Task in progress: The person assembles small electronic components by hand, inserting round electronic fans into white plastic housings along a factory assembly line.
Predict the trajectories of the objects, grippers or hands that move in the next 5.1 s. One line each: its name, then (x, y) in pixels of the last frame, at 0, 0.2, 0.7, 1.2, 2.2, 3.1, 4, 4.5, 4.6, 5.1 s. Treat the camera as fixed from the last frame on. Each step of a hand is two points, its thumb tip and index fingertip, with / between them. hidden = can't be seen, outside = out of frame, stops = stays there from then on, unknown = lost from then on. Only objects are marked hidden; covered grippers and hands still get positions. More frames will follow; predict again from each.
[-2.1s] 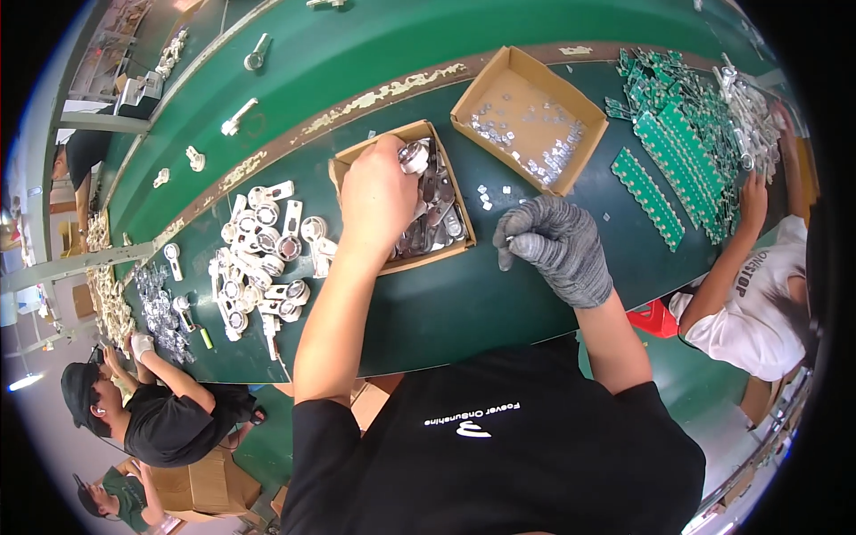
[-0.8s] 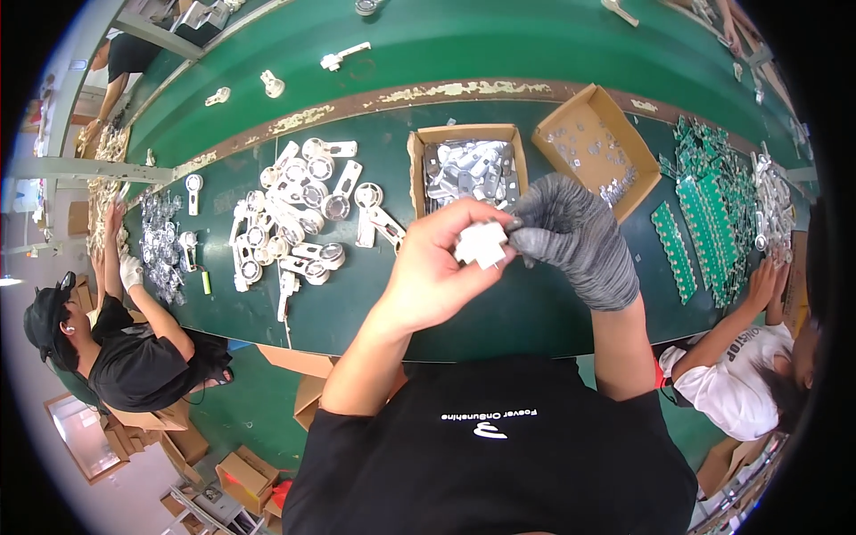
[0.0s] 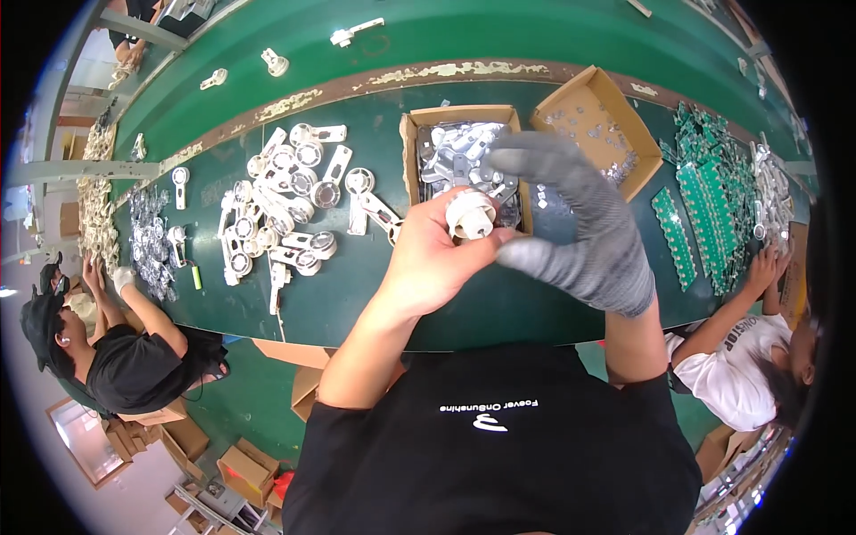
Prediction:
white plastic fan housing: (471, 215) (487, 222) (531, 160) (546, 234) (518, 251) (501, 262) (520, 267) (536, 264) (539, 264) (558, 252)
dark oblong cover plate: hidden hidden (488, 215) (493, 205) (488, 199) (485, 171) (483, 167) (475, 183) (471, 191) (489, 205)
left hand: (509, 236)/(498, 223) (507, 249)/(511, 226) (495, 233)/(486, 224) (495, 232)/(493, 220) (497, 202)/(491, 190) (485, 191)/(488, 173) (489, 192)/(481, 143) (488, 204)/(481, 153) (486, 206)/(479, 158) (494, 222)/(496, 189)
right hand: (509, 240)/(512, 169) (481, 245)/(472, 188) (548, 176)/(545, 123) (508, 228)/(514, 201) (517, 190)/(522, 194) (493, 208)/(500, 199) (496, 214)/(502, 201) (505, 209)/(511, 196) (511, 209)/(516, 198) (510, 209)/(521, 191)

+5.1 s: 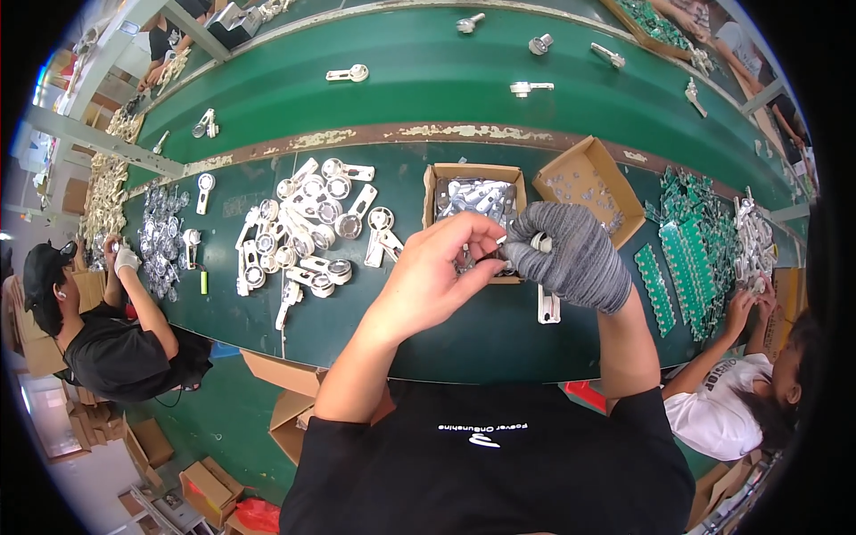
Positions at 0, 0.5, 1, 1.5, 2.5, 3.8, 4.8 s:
white plastic fan housing: (547, 292) (530, 288) (518, 295) (553, 310) (601, 88) (513, 217) (572, 261)
white plastic fan housing: (531, 88) (531, 88) (531, 88) (531, 88) (556, 72) (424, 204) (423, 54)
dark oblong cover plate: (492, 250) (473, 236) (497, 230) (496, 266) (435, 203) (458, 223) hidden
left hand: (495, 265)/(499, 237) (488, 247)/(476, 219) (500, 243)/(499, 210) (495, 274)/(493, 261) (428, 197)/(446, 179) (474, 230)/(473, 213) (452, 78)/(430, 83)
right hand: (510, 254)/(519, 240) (503, 248)/(509, 235) (496, 259)/(495, 234) (513, 276)/(519, 263) (559, 55)/(556, 48) (445, 192)/(431, 173) (574, 199)/(565, 195)

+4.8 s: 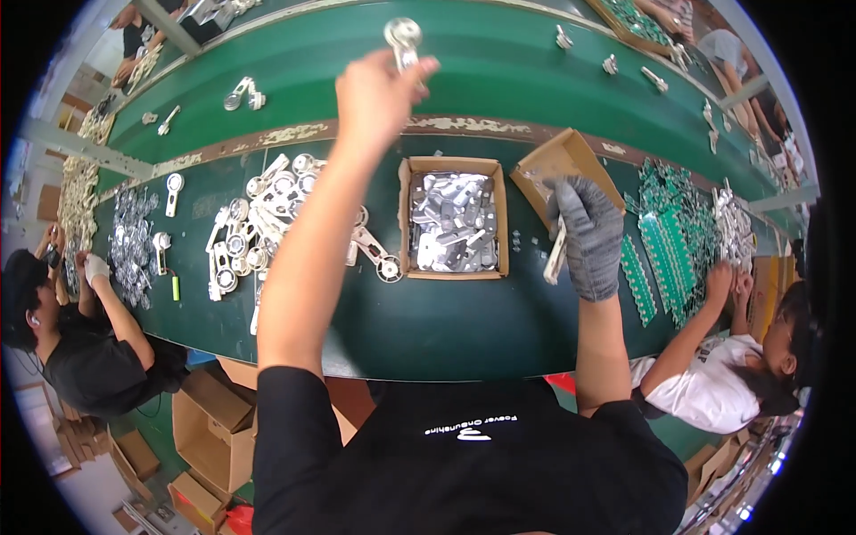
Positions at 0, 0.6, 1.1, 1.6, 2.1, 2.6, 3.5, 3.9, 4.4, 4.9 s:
white plastic fan housing: (555, 254) (539, 307) (557, 311) (552, 310) (534, 293) (535, 314) (495, 239) (494, 242) (488, 240) (487, 238)
white plastic fan housing: (404, 44) (518, 65) stops
dark oblong cover plate: hidden hidden (465, 186) (490, 228) (512, 245) (509, 266) (467, 207) (467, 208) (469, 213) (476, 216)
left hand: (433, 69)/(409, 74) (458, 185)/(452, 174) (459, 189)/(456, 181) (486, 245)/(487, 225) (508, 258)/(518, 237) (507, 281)/(507, 267) (465, 219)/(503, 225) (474, 221)/(506, 231) (502, 249)/(503, 234) (481, 238)/(482, 233)
right hand: (557, 192)/(546, 188) (538, 260)/(545, 250) (546, 268)/(550, 256) (542, 265)/(546, 258) (520, 253)/(526, 245) (516, 266)/(507, 260) (495, 192)/(490, 159) (489, 195)/(486, 158) (475, 199)/(468, 151) (471, 196)/(497, 205)

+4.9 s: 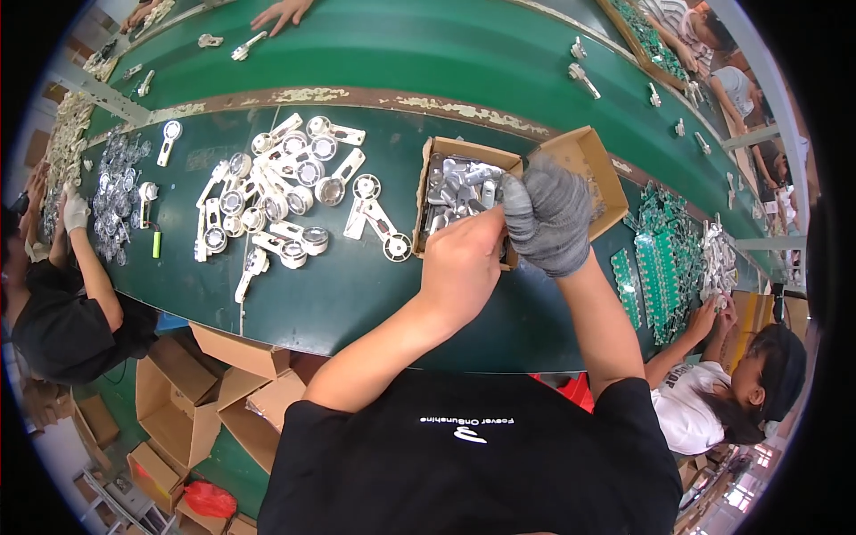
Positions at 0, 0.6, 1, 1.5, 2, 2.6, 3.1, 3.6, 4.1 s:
white plastic fan housing: (506, 230) (524, 219) (537, 239) (555, 244) (491, 28) (491, 28) (491, 28) (491, 28) hidden
dark oblong cover plate: (497, 206) (512, 211) (516, 230) (537, 257) hidden hidden hidden hidden hidden
left hand: (498, 229)/(502, 224) (489, 209)/(506, 181) (488, 225)/(517, 194) (529, 274)/(528, 238) (493, 134)/(465, 78) (532, 244)/(537, 241) (526, 252)/(532, 246) (533, 267)/(536, 260) (423, 246)/(423, 225)
right hand: (498, 185)/(520, 199) (548, 207)/(553, 181) (537, 268)/(561, 222) (578, 257)/(589, 199) (559, 253)/(559, 244) (545, 268)/(550, 257) (552, 267)/(555, 256) (553, 270)/(556, 259) (499, 166)/(498, 152)

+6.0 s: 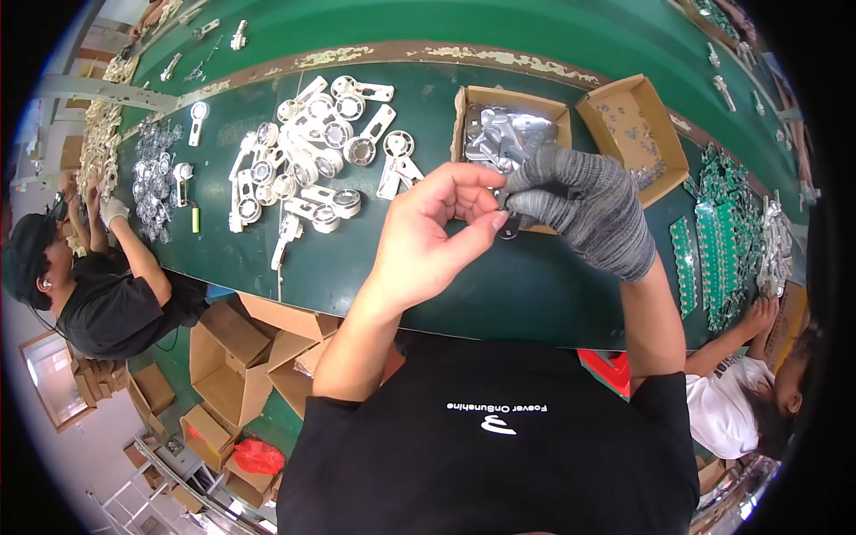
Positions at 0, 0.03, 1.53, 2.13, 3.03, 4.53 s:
white plastic fan housing: (393, 160) (393, 160) (393, 160) (400, 135) (535, 157) hidden
dark oblong cover plate: (510, 223) (506, 222) (385, 210) (382, 204) (496, 139) (443, 186)
left hand: (496, 222)/(495, 181) (497, 220)/(497, 180) (392, 220)/(383, 214) (375, 204)/(390, 182) (492, 149)/(538, 159) (439, 189)/(456, 176)
right hand: (521, 205)/(521, 189) (522, 203)/(521, 187) (418, 136)/(419, 113) (414, 121)/(411, 96) (532, 149)/(523, 103) (369, 24)/(357, 6)

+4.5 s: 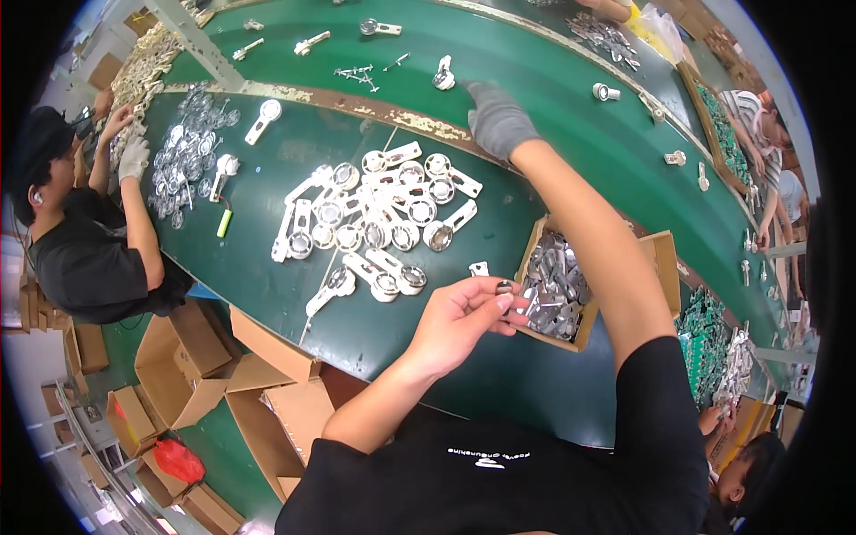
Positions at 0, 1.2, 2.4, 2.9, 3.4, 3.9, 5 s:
white plastic fan housing: (444, 74) (556, 281) (634, 232) (655, 159) stops
dark oblong cover plate: (506, 294) (551, 297) hidden hidden hidden hidden hidden
left hand: (504, 297)/(516, 288) (549, 288)/(563, 286) (608, 215)/(625, 207) (586, 162)/(578, 131) (551, 287)/(561, 279) (564, 298)/(565, 290) (568, 305)/(575, 283)
right hand: (468, 110)/(462, 86) (576, 256)/(561, 236) (639, 292)/(660, 263) (578, 327)/(584, 322) (583, 329)/(587, 321) (578, 325)/(583, 320) (583, 302)/(589, 292)

